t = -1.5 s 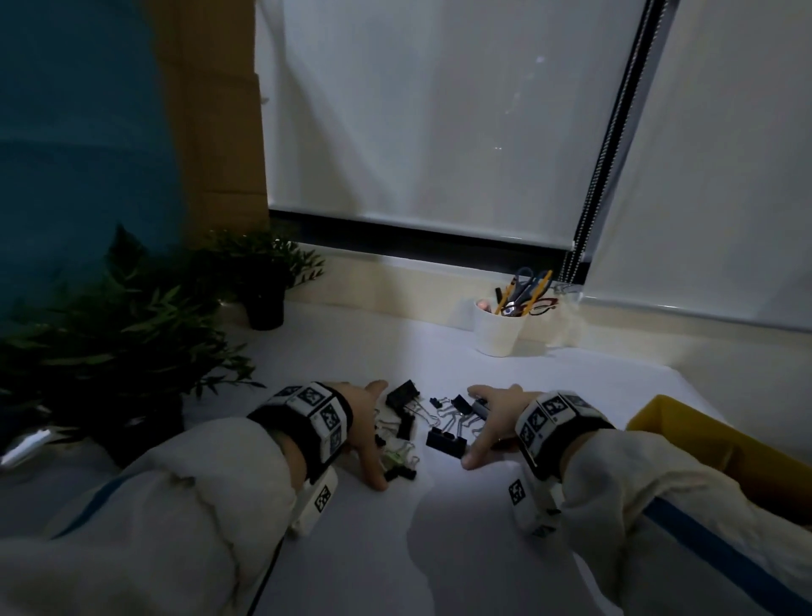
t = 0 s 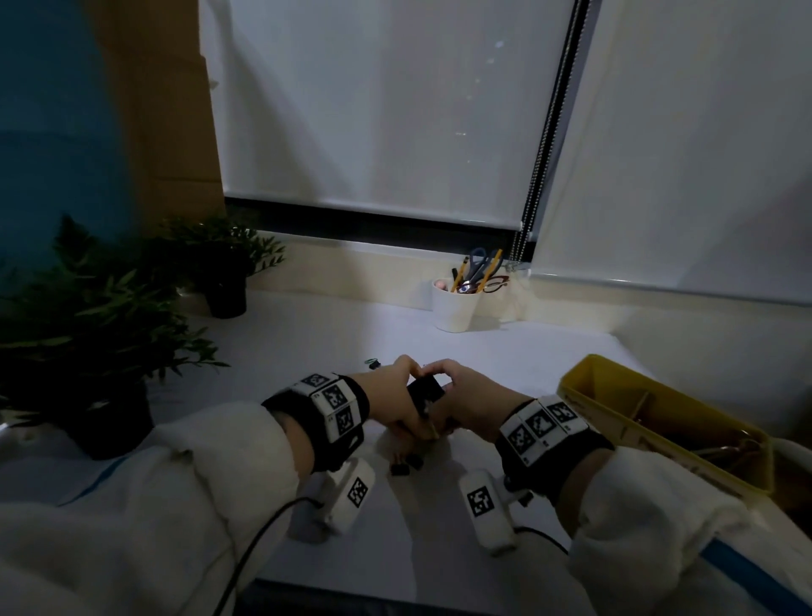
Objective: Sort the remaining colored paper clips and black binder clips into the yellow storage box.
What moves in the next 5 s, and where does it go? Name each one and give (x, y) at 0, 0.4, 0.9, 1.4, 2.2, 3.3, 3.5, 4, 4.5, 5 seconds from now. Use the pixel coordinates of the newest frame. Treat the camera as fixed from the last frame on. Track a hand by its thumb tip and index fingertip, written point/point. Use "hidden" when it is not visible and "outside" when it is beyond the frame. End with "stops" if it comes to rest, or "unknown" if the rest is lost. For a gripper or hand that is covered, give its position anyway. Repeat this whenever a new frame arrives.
bunch of black binder clips: (425, 394) (522, 350) (709, 399) (700, 415) (688, 439) stops
black binder clip: hidden hidden hidden hidden (435, 415) (471, 361) (471, 370) (471, 392) (470, 416) hidden
pair of black binder clips: (406, 465) (406, 465) (406, 465) (406, 465) (406, 465) (406, 465) (406, 465) (406, 465) (406, 465) (440, 433)
left hand: (433, 443)/(421, 380) (515, 384)/(517, 337) (703, 420)/(710, 369) (674, 425)/(680, 399) (407, 494)/(427, 423) (379, 354)/(376, 353) (382, 353)/(385, 346) (381, 379)/(368, 375) (389, 391)/(377, 384) (395, 423)/(396, 430)
right hand: (437, 424)/(421, 381) (531, 381)/(516, 336) (722, 417)/(719, 370) (682, 396)/(676, 376) (429, 436)/(422, 409) (460, 353)/(455, 352) (423, 359)/(435, 356) (435, 395)/(449, 396) (461, 406)/(458, 413) (453, 432)/(443, 423)

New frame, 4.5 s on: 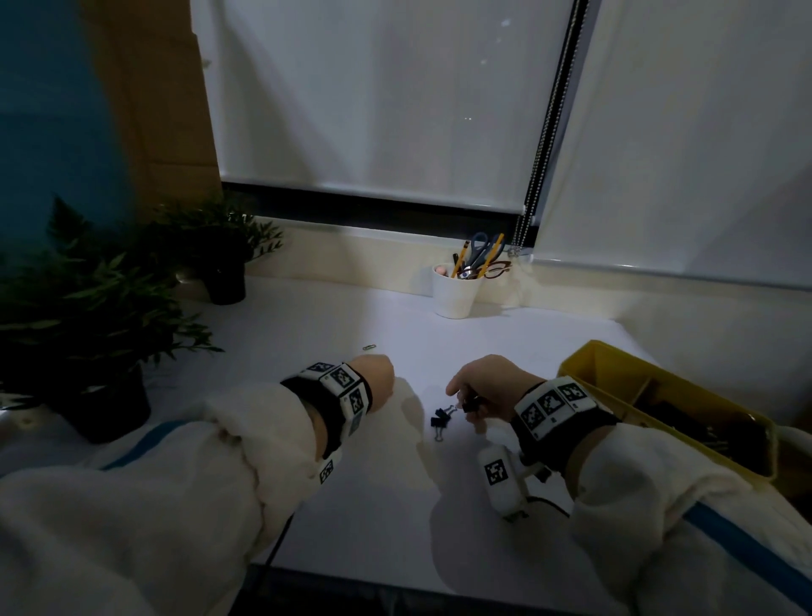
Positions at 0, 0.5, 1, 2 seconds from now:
left hand: (387, 378)/(376, 371) (393, 409)/(394, 416) (453, 440)/(432, 414) (717, 368)/(693, 369)
right hand: (460, 392)/(457, 399) (452, 418)/(441, 410) (457, 411)/(476, 424) (721, 390)/(726, 381)

